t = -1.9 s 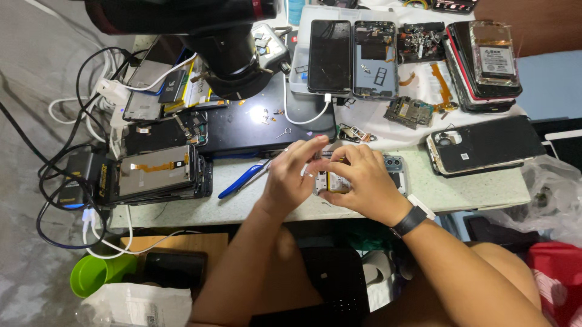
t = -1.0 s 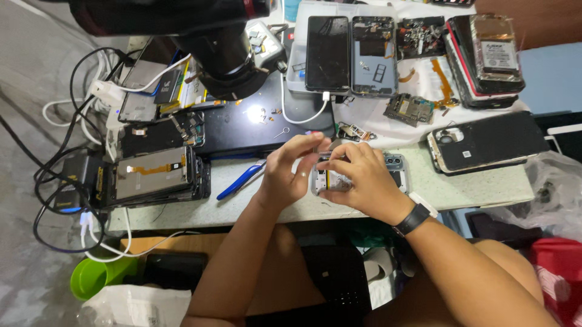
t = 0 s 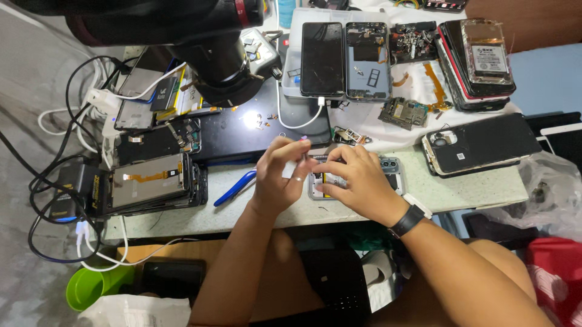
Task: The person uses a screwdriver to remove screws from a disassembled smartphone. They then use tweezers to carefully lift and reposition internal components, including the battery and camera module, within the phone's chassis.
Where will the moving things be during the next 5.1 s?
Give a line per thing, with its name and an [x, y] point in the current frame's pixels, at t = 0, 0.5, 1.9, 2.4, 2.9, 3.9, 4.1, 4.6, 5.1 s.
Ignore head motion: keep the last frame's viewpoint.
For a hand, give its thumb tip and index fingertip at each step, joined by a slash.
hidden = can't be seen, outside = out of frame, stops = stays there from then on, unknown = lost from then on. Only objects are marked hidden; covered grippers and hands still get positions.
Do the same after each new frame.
small metal precision screwdriver: [306, 156] [317, 163] [313, 157] [309, 160] [309, 158] [310, 155] [310, 157] [317, 159] [309, 156]
left hand: [314, 158]/[307, 139] [322, 166]/[317, 150] [320, 161]/[313, 142] [321, 165]/[305, 144] [317, 160]/[307, 143] [318, 160]/[307, 142] [318, 160]/[309, 142] [318, 167]/[317, 144] [319, 163]/[310, 141]

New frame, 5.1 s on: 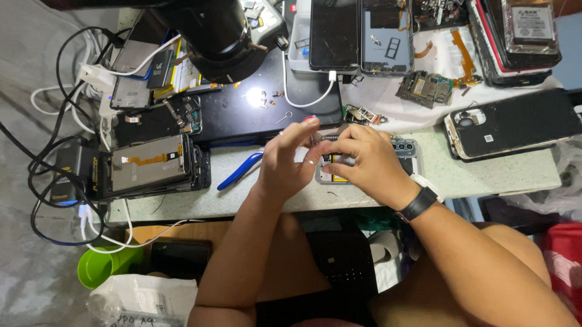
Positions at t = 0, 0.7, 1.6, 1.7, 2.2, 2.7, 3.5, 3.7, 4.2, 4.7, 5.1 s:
small metal precision screwdriver: [315, 136] [315, 137] [305, 138] [310, 141] [315, 139] [323, 140] [324, 141] [327, 142] [328, 141] [325, 148] [332, 147]
black phone back cover: [516, 123] [516, 123] [516, 123] [516, 123] [500, 114] [515, 118] stops
left hand: [326, 143]/[315, 119] [330, 146]/[313, 120] [322, 146]/[291, 123] [326, 149]/[298, 125] [332, 147]/[308, 123] [333, 151]/[321, 124] [336, 152]/[327, 122] [334, 152]/[327, 128] [332, 152]/[328, 128] [339, 155]/[326, 133] [337, 152]/[335, 132]
right hand: [325, 172]/[325, 155] [335, 173]/[328, 154] [414, 60]/[414, 63] [450, 25]/[450, 23] [491, 21]/[488, 26] [339, 178]/[333, 156] [337, 179]/[330, 156] [337, 179]/[331, 158] [337, 179]/[334, 158] [337, 179]/[336, 159] [338, 177]/[340, 161]

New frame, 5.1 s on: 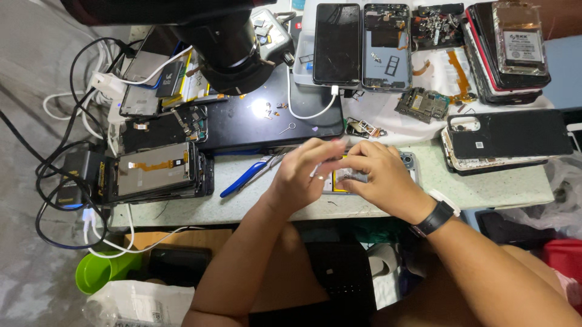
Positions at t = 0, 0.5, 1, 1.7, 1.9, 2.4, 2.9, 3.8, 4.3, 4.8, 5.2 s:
small metal precision screwdriver: [335, 156] [337, 155] [335, 154] [332, 152] [331, 153] [330, 152] [324, 150] [314, 149] [320, 154] stops
left hand: [339, 162]/[337, 142] [334, 161]/[338, 140] [336, 159]/[336, 141] [341, 165]/[334, 139] [337, 161]/[334, 134] [334, 162]/[330, 136] [336, 158]/[321, 137] [329, 154]/[307, 135] [333, 160]/[315, 150] [331, 158]/[316, 137] [331, 160]/[317, 136]
right hand: [339, 186]/[341, 171] [336, 184]/[337, 168] [336, 183]/[336, 169] [338, 183]/[340, 169] [338, 184]/[337, 168] [336, 184]/[336, 166] [336, 177]/[335, 166] [336, 171]/[336, 163] [454, 26]/[458, 21] [435, 42]/[443, 53] [335, 195]/[337, 169]

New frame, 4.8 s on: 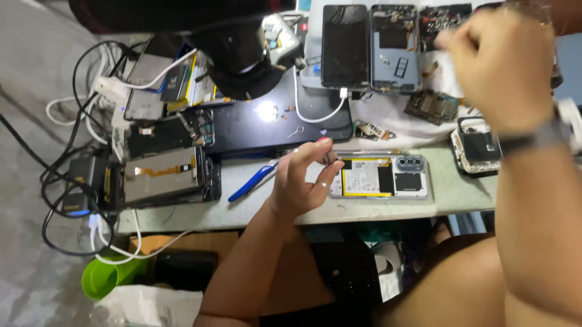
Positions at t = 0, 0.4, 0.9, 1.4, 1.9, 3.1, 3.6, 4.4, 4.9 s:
small metal precision screwdriver: [328, 155] [329, 157] [331, 161] [336, 167] [334, 166] [333, 162] [332, 165] [337, 165] [321, 161]
left hand: [340, 163]/[326, 144] [340, 166]/[327, 142] [339, 168]/[332, 147] [342, 174]/[336, 157] [344, 169]/[337, 150] [342, 174]/[332, 153] [345, 171]/[334, 148] [345, 172]/[337, 152] [334, 166]/[316, 145]
right hand: [447, 45]/[454, 56] [344, 201]/[346, 174] [343, 201]/[342, 176] [342, 198]/[337, 177] [342, 201]/[336, 178] [341, 201]/[337, 178] [342, 201]/[337, 181] [343, 201]/[336, 179] [342, 201]/[337, 176]

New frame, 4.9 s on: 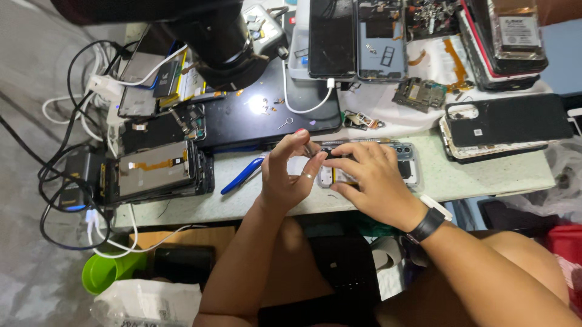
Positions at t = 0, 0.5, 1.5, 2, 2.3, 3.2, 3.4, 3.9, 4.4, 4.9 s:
small metal precision screwdriver: [309, 149] [310, 153] [312, 155] [327, 155] [326, 157] [336, 157] [338, 160] [336, 161] [333, 159] [335, 157]
left hand: [323, 154]/[302, 132] [325, 161]/[303, 135] [325, 160]/[305, 159] [340, 167]/[328, 142] [338, 168]/[324, 143] [338, 167]/[335, 145] [342, 167]/[340, 150] [347, 166]/[334, 147] [343, 169]/[330, 149] [342, 162]/[336, 145]
right hand: [333, 189]/[327, 165] [330, 182]/[326, 164] outside/[474, 10] [355, 176]/[348, 157] [348, 193]/[339, 170] [342, 186]/[341, 172] [338, 181]/[339, 167] [338, 177]/[344, 172] stops

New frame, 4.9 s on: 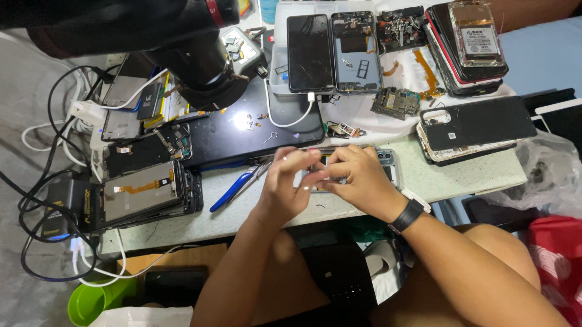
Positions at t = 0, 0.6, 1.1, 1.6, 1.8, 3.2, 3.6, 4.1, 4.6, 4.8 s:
small metal precision screwdriver: [315, 166] [314, 164] [313, 165] [314, 165] [313, 169] [302, 163] [305, 166] [294, 167] [293, 164] [295, 160]
left hand: [323, 171]/[314, 155] [320, 173]/[313, 155] [320, 177]/[310, 158] [322, 179]/[310, 154] [328, 178]/[312, 154] [317, 169]/[296, 149] [320, 175]/[298, 154] [311, 169]/[288, 152] [309, 167]/[284, 152] [308, 164]/[287, 148]
right hand: [320, 188]/[322, 181] [320, 188]/[322, 181] [322, 187]/[321, 179] [321, 186]/[319, 181] [320, 186]/[320, 182] [320, 187]/[320, 179] [319, 187]/[318, 182] [370, 100]/[367, 98] [422, 20]/[420, 19] [347, 143]/[343, 141]

